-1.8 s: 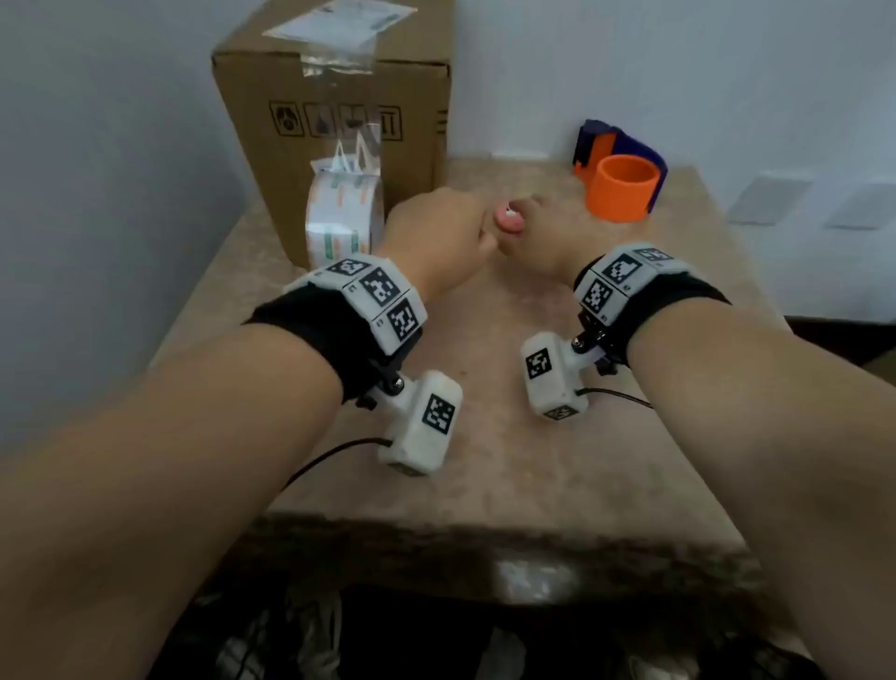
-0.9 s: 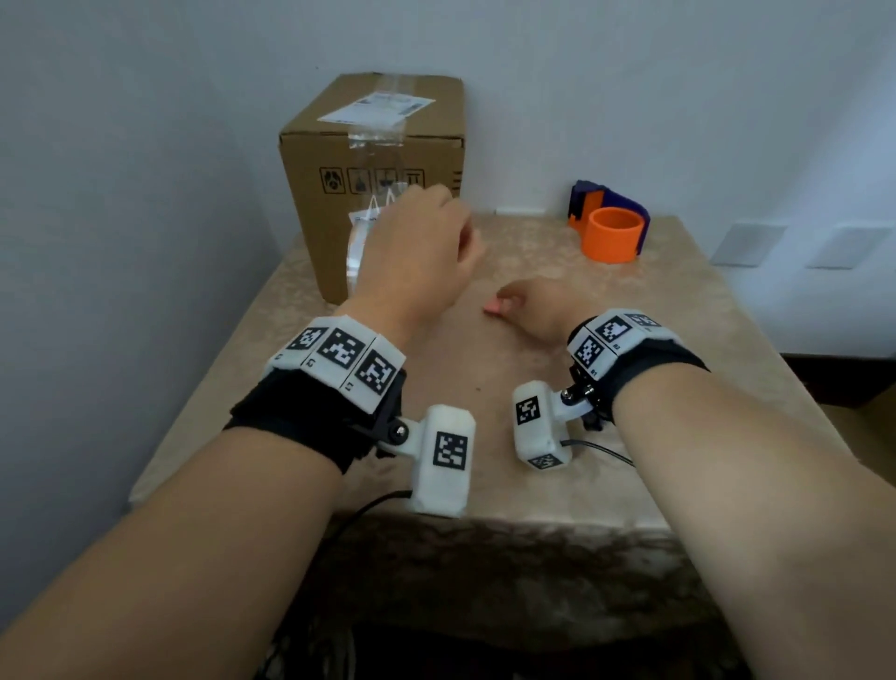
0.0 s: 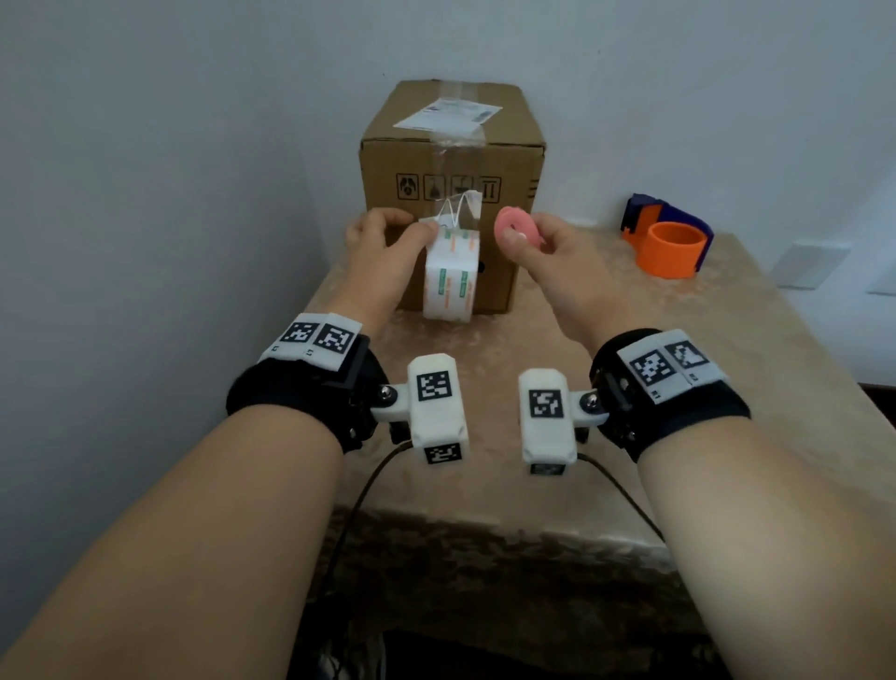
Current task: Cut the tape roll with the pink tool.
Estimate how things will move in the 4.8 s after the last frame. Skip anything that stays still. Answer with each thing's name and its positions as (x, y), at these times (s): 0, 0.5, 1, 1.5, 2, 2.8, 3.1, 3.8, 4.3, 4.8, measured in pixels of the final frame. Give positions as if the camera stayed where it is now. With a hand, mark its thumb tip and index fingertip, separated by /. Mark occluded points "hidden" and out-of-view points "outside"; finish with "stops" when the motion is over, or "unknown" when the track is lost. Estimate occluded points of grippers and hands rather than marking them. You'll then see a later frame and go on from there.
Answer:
clear packing tape roll: (451, 275) (504, 324) (502, 325) (500, 331) (495, 345) (497, 334) (496, 338) (497, 342) (495, 360) (566, 361)
pink oval cutter: (517, 230) (609, 254) (577, 235) (541, 229) (536, 234) (524, 253) (515, 265) (518, 270) (556, 292) (679, 279)
left hand: (437, 221)/(421, 224) (499, 255)/(470, 271) (509, 267)/(507, 267) (505, 265)/(508, 280) (506, 275)/(507, 293) (484, 270)/(487, 270) (485, 276)/(480, 272) (484, 274)/(465, 270) (491, 287)/(495, 289) (570, 304)/(574, 295)
right hand: (501, 227)/(497, 224) (579, 252)/(577, 258) (569, 238)/(550, 223) (528, 231)/(519, 219) (527, 239)/(519, 222) (519, 254)/(503, 242) (506, 266)/(506, 253) (508, 266)/(508, 263) (541, 285)/(546, 286) (664, 277)/(653, 268)

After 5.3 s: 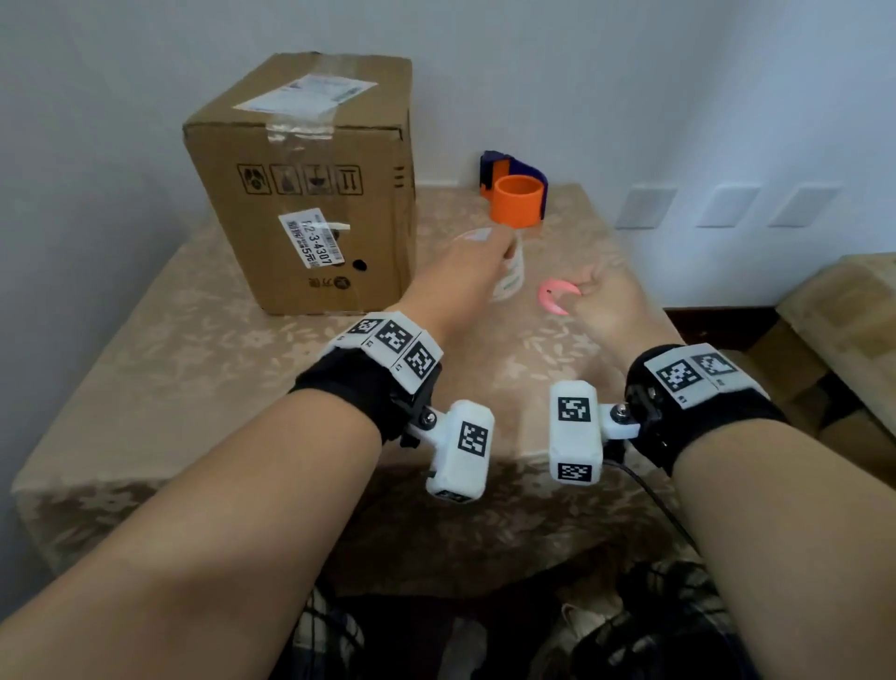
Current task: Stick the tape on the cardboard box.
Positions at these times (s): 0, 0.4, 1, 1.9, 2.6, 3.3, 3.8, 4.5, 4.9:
clear packing tape roll: (497, 264) (481, 278) (451, 271) (392, 257) stops
pink oval cutter: (559, 294) (544, 305) (546, 303) (546, 303) (546, 303) hidden hidden hidden hidden
brown cardboard box: (311, 182) (311, 182) (311, 182) (311, 182) (311, 182) (311, 182) (311, 182) (315, 178) (281, 172)
left hand: (506, 254)/(507, 265) (468, 258)/(477, 265) (286, 183)/(270, 114) (310, 178)/(276, 119) (335, 165)/(281, 125) (355, 192)/(325, 97) (350, 162)/(328, 126) (322, 223)/(301, 137) (267, 124)/(288, 108)
right hand: (559, 296)/(551, 299) (546, 273)/(551, 260) (361, 236)/(370, 238) (340, 220)/(330, 240) (340, 169)/(356, 116) (384, 147)/(346, 123) (373, 160)/(345, 137) (327, 223)/(330, 122) (288, 161)/(284, 106)

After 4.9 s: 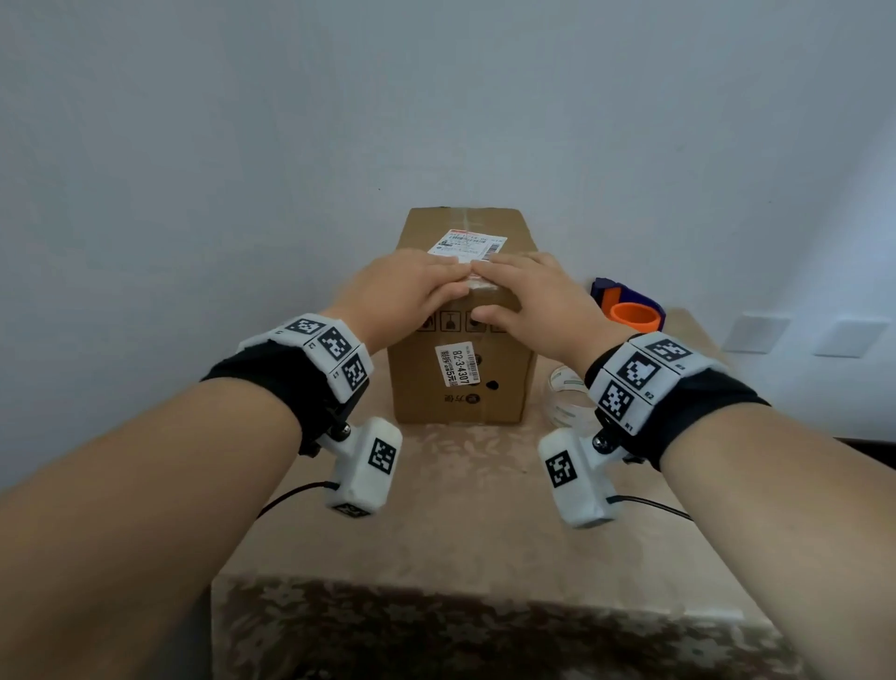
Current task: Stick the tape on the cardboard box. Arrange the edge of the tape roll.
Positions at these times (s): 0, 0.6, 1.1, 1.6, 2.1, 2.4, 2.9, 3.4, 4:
clear packing tape roll: (570, 398) (570, 398) (570, 398) (605, 408) (604, 406) (556, 409) (549, 427) (548, 447) (544, 452)
brown cardboard box: (462, 314) (395, 299) stops
left hand: (464, 282)/(473, 266) (388, 269)/(389, 266) (480, 268)/(481, 264) (574, 403)/(581, 384) (569, 400)/(578, 395) (544, 386)/(548, 384) (542, 393)/(556, 393) (552, 397)/(560, 417) (546, 412)/(563, 433)
right hand: (473, 308)/(471, 264) (403, 299)/(405, 251) (549, 310)/(555, 251) (643, 413)/(643, 376) (567, 421)/(583, 379) (542, 405)/(554, 356) (536, 423)/(557, 354) (534, 445)/(548, 374) (526, 446)/(543, 381)

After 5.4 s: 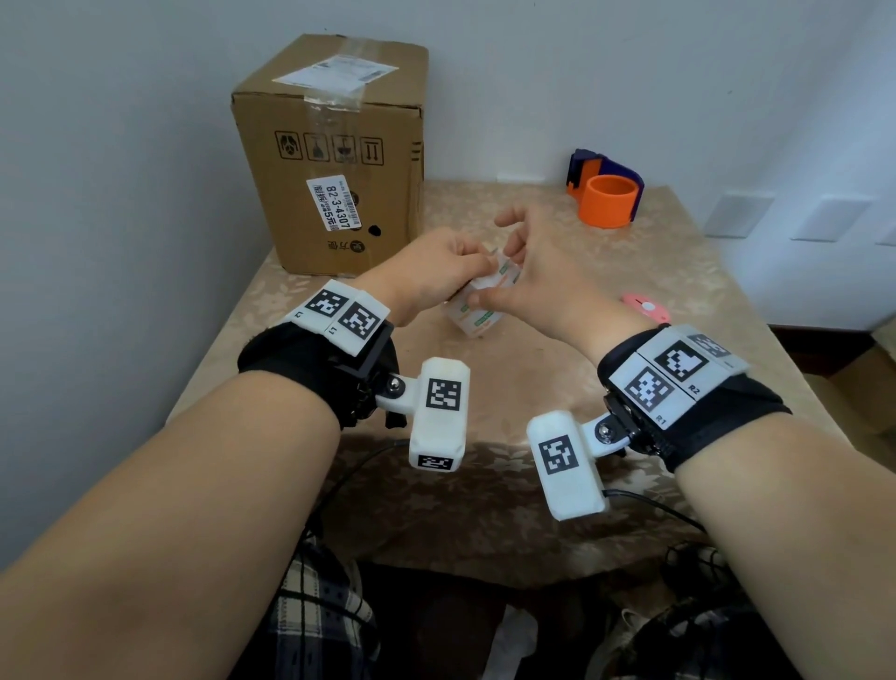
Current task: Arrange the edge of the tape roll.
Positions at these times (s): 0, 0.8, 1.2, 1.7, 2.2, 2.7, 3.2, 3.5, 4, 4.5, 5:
clear packing tape roll: (483, 294) (481, 293) (484, 296) (485, 293) (494, 291) (487, 289) (491, 276) (469, 261) (479, 272) (469, 277) (475, 283)
left hand: (492, 263)/(502, 284) (493, 260)/(506, 275) (498, 266)/(508, 281) (497, 258)/(508, 278) (502, 276)/(503, 284) (497, 274)/(496, 284) (497, 258)/(478, 272) (473, 245)/(456, 266) (486, 258)/(497, 238) (485, 239)/(482, 230) (491, 248)/(490, 238)
right hand: (469, 298)/(493, 224) (511, 252)/(501, 246) (508, 259)/(506, 264) (509, 255)/(511, 233) (527, 252)/(523, 266) (515, 255)/(521, 254) (526, 251)/(541, 246) (501, 249)/(513, 248) (533, 238)/(511, 237) (509, 222)/(479, 219) (516, 241)/(513, 220)

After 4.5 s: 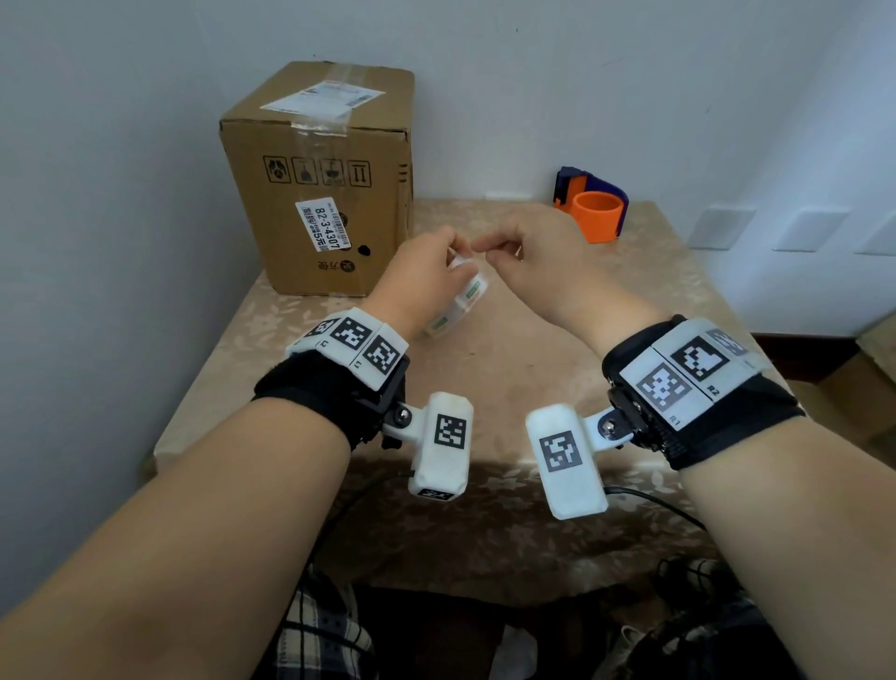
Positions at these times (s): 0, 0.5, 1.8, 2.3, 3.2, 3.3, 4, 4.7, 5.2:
clear packing tape roll: (459, 296) (465, 301) (491, 318) (486, 310) (474, 318) (473, 318) (471, 316) (470, 315) (485, 308)
left hand: (474, 259)/(471, 249) (480, 267)/(479, 257) (491, 258)/(489, 256) (480, 247)/(484, 251) (481, 250)/(483, 253) (485, 262)/(482, 259) (473, 253)/(476, 270) (474, 262)/(464, 255) (480, 245)/(468, 239)
right hand: (496, 243)/(468, 239) (504, 260)/(501, 239) (504, 224)/(508, 207) (488, 257)/(473, 243) (468, 288)/(469, 266) (465, 288)/(466, 267) (464, 281)/(463, 262) (478, 270)/(469, 240) (495, 253)/(493, 259)

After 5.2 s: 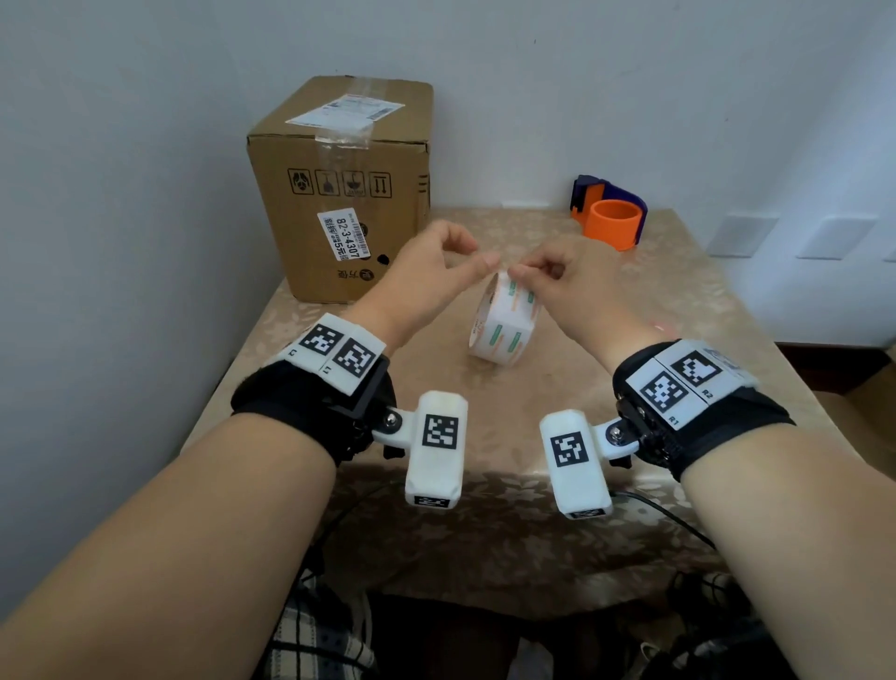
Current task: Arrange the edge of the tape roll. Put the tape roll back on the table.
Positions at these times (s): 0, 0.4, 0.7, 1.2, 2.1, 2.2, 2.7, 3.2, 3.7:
clear packing tape roll: (503, 318) (518, 289) (531, 278) (523, 230) (470, 222) (470, 230) (470, 230) (471, 223) (476, 220)
pink oval cutter: (664, 328) (664, 328) (664, 328) (664, 328) (664, 328) (664, 328) (660, 333) (570, 268) (546, 240)
left hand: (499, 256)/(487, 250) (514, 288)/(507, 300) (531, 282)/(517, 300) (528, 236)/(509, 251) (507, 245)/(497, 244) (521, 252)/(510, 242) (532, 293)/(523, 280) (496, 258)/(487, 227) (472, 230)/(481, 223)
right hand: (514, 264)/(511, 269) (541, 251)/(536, 266) (561, 243)/(555, 255) (564, 224)/(558, 228) (620, 251)/(611, 260) (633, 266)/(625, 275) (651, 327)/(676, 354) (575, 274)/(575, 279) (548, 238)/(552, 251)

